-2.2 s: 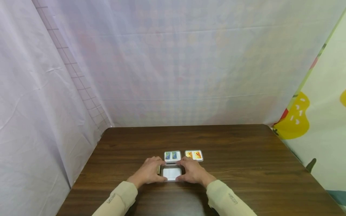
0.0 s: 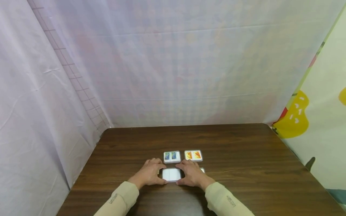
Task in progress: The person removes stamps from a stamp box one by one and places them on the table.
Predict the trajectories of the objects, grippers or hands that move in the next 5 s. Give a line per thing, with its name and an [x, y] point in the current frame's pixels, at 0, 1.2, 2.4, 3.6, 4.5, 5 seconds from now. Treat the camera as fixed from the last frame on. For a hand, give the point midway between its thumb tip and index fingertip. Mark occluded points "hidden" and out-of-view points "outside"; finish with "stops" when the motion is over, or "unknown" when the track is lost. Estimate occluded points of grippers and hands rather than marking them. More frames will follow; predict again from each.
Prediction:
left hand: [172, 173] [169, 160] [171, 157] [173, 155] stops
right hand: [181, 172] [191, 166] [186, 154] [183, 155] stops

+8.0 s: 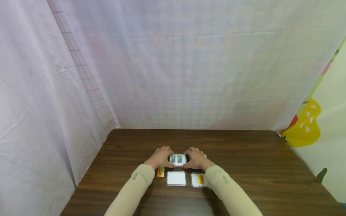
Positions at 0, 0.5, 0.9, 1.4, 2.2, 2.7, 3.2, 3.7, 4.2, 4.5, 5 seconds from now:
clear plastic lid: [177, 160] [178, 160] [178, 160] [178, 160] [177, 159] [174, 157] [165, 153] [151, 155] [142, 159] [140, 160] [137, 160]
left hand: [180, 159] [180, 159] [180, 159] [180, 159] [180, 158] [176, 156] [167, 153] [154, 155] [144, 158] [142, 159] [140, 157]

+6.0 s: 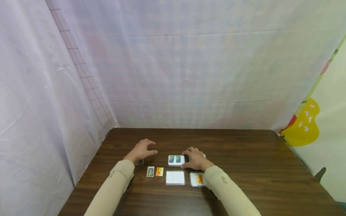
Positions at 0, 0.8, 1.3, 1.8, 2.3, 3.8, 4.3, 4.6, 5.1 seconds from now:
blue-green stamp: [171, 159] [171, 159] [171, 159] [172, 159] [171, 159] [170, 156] [162, 153] [156, 154] [152, 157]
left hand: [161, 147] [173, 150] [175, 153] [176, 155] [176, 156] [174, 151] [166, 149] [159, 150] [156, 152]

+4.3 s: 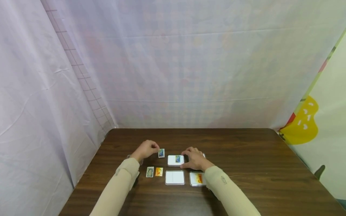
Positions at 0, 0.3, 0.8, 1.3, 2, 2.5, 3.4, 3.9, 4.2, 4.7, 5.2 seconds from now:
blue-green stamp: [161, 153] [155, 154] [151, 157] stops
left hand: [165, 149] [158, 150] [155, 152] [154, 152] [154, 153] [157, 151] [171, 149] [177, 151] [179, 153] [180, 154] [181, 155]

